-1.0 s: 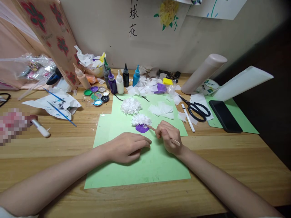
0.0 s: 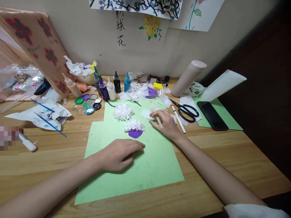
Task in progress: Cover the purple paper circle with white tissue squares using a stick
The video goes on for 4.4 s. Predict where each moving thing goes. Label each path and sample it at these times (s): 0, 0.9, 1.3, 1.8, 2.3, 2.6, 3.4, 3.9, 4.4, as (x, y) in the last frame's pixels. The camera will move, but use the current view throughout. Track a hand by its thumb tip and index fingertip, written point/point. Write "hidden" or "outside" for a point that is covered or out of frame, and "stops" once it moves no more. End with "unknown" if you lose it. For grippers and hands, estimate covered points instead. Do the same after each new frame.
wooden craft stick: (157, 117) (168, 113) (145, 130) (150, 145) (148, 140) (145, 135) (144, 145) (143, 145) (136, 124)
white tissue square: (147, 114) (154, 113) (132, 134) (128, 134) (130, 133) (130, 131) (129, 132) stops
left hand: (131, 155)/(144, 154) (131, 156)/(144, 155) (130, 156)/(143, 154) (130, 157)/(143, 156) (129, 157)/(142, 157) (129, 157)/(142, 157) (129, 157)/(141, 157) (129, 157)/(138, 158) (129, 158)/(141, 158)
right hand: (152, 120)/(153, 118) (159, 115)/(162, 115) (139, 133)/(139, 133) (150, 140)/(147, 150) (146, 134)/(146, 146) (139, 127)/(142, 141) (138, 144)/(142, 152) (135, 144)/(141, 150) (127, 116)/(138, 131)

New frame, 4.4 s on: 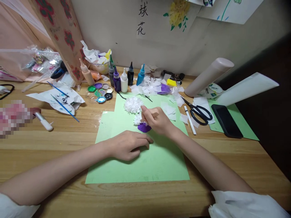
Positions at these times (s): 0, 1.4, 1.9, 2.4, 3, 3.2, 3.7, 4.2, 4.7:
wooden craft stick: (150, 117) (163, 122) (166, 125) (162, 127) (158, 126) (159, 125) (152, 118) (154, 122) (152, 118)
white tissue square: (140, 123) (145, 126) (145, 129) (144, 124) stops
left hand: (137, 150)/(149, 152) (146, 128)/(138, 130) (141, 130)/(138, 131) (139, 123)/(136, 125) (139, 124)/(135, 126) (141, 133)/(136, 139) (141, 139)/(137, 144) stops
right hand: (142, 108)/(150, 125) (159, 114)/(168, 131) (159, 117)/(168, 133) (152, 123)/(160, 134) (150, 122)/(157, 133) (151, 120)/(159, 132) (145, 110)/(155, 125) (147, 114)/(156, 129) (147, 106)/(154, 122)

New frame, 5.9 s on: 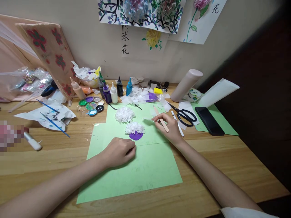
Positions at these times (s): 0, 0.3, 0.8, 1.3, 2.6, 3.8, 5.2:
wooden craft stick: (161, 119) (160, 120) (155, 122) (164, 120) (152, 138) (151, 135) (165, 120)
white tissue square: (148, 122) (146, 123) (145, 122) (149, 125) (138, 132) (137, 132) hidden
right hand: (156, 122)/(156, 122) (154, 123)/(154, 123) (152, 125)/(150, 125) (155, 123)/(160, 123) (151, 129)/(150, 145) (149, 128)/(151, 143) (159, 122)/(158, 122)

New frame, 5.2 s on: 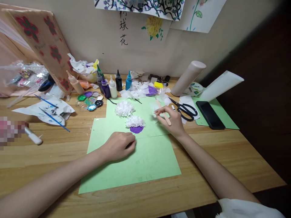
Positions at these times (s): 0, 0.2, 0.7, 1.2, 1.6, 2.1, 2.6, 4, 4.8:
wooden craft stick: (165, 114) (168, 110) (149, 131) (151, 141) (147, 138) (140, 122) (148, 137) (154, 127) (148, 135)
white tissue square: (155, 113) (156, 110) (137, 134) (132, 129) (132, 129) (132, 126) hidden hidden hidden
white tissue square: hidden hidden hidden hidden hidden hidden hidden (143, 133) (134, 134)
left hand: (133, 142)/(128, 147) (133, 142)/(128, 147) (134, 137)/(135, 135) (129, 128)/(129, 130) (129, 127)/(128, 129) (129, 127)/(127, 131) (129, 127)/(126, 130) (133, 137)/(134, 130) (129, 135)/(127, 137)
right hand: (158, 116)/(158, 116) (161, 112)/(163, 112) (143, 135)/(143, 135) (152, 139)/(146, 146) (146, 137)/(142, 144) (137, 111)/(140, 126) (145, 134)/(147, 144) (147, 132)/(151, 130) (149, 133)/(145, 142)

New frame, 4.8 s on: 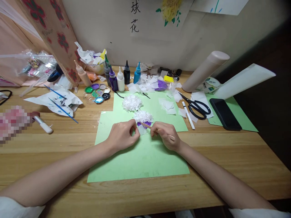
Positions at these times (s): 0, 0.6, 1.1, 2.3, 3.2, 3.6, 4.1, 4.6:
wooden craft stick: (158, 131) (158, 140) (155, 131) (156, 125) (152, 114) (164, 116) (171, 108) (182, 103)
white tissue square: (142, 130) (140, 127) (140, 123) hidden hidden hidden hidden hidden
left hand: (136, 130)/(134, 132) (136, 123)/(133, 125) (136, 122)/(133, 125) (136, 124)/(137, 125) (136, 126)/(139, 127) (135, 125)/(139, 125) stops
right hand: (159, 129)/(153, 138) (161, 141)/(155, 147) (152, 126)/(151, 137) (150, 119)/(156, 133) (144, 101)/(149, 118) (160, 103)/(160, 120) (167, 110)/(166, 110) (172, 104)/(176, 104)

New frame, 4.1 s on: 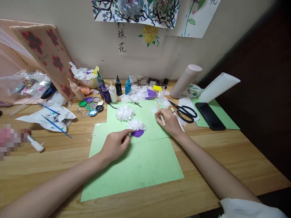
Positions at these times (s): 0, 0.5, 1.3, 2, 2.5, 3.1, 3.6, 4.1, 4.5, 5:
wooden craft stick: (161, 115) (169, 111) (149, 129) (158, 134) (153, 134) (154, 135) (162, 134) (156, 140) stops
white tissue square: (155, 113) (156, 115) (138, 138) (140, 138) (143, 145) (142, 143) (138, 139) (138, 136) (138, 134) (138, 133)
left hand: (127, 136)/(134, 132) (127, 135)/(133, 132) (128, 135)/(133, 131) (135, 142)/(134, 141) (135, 145)/(136, 145) (135, 143)/(135, 143) (133, 139)/(132, 139) (132, 137)/(134, 136) stops
right hand: (158, 118)/(157, 117) (160, 112)/(164, 112) (142, 133)/(146, 133) (158, 127)/(153, 140) (153, 125)/(151, 142) (155, 125)/(152, 143) (166, 123)/(160, 142) (158, 130)/(157, 148) (155, 133)/(156, 149) (155, 134)/(155, 149)

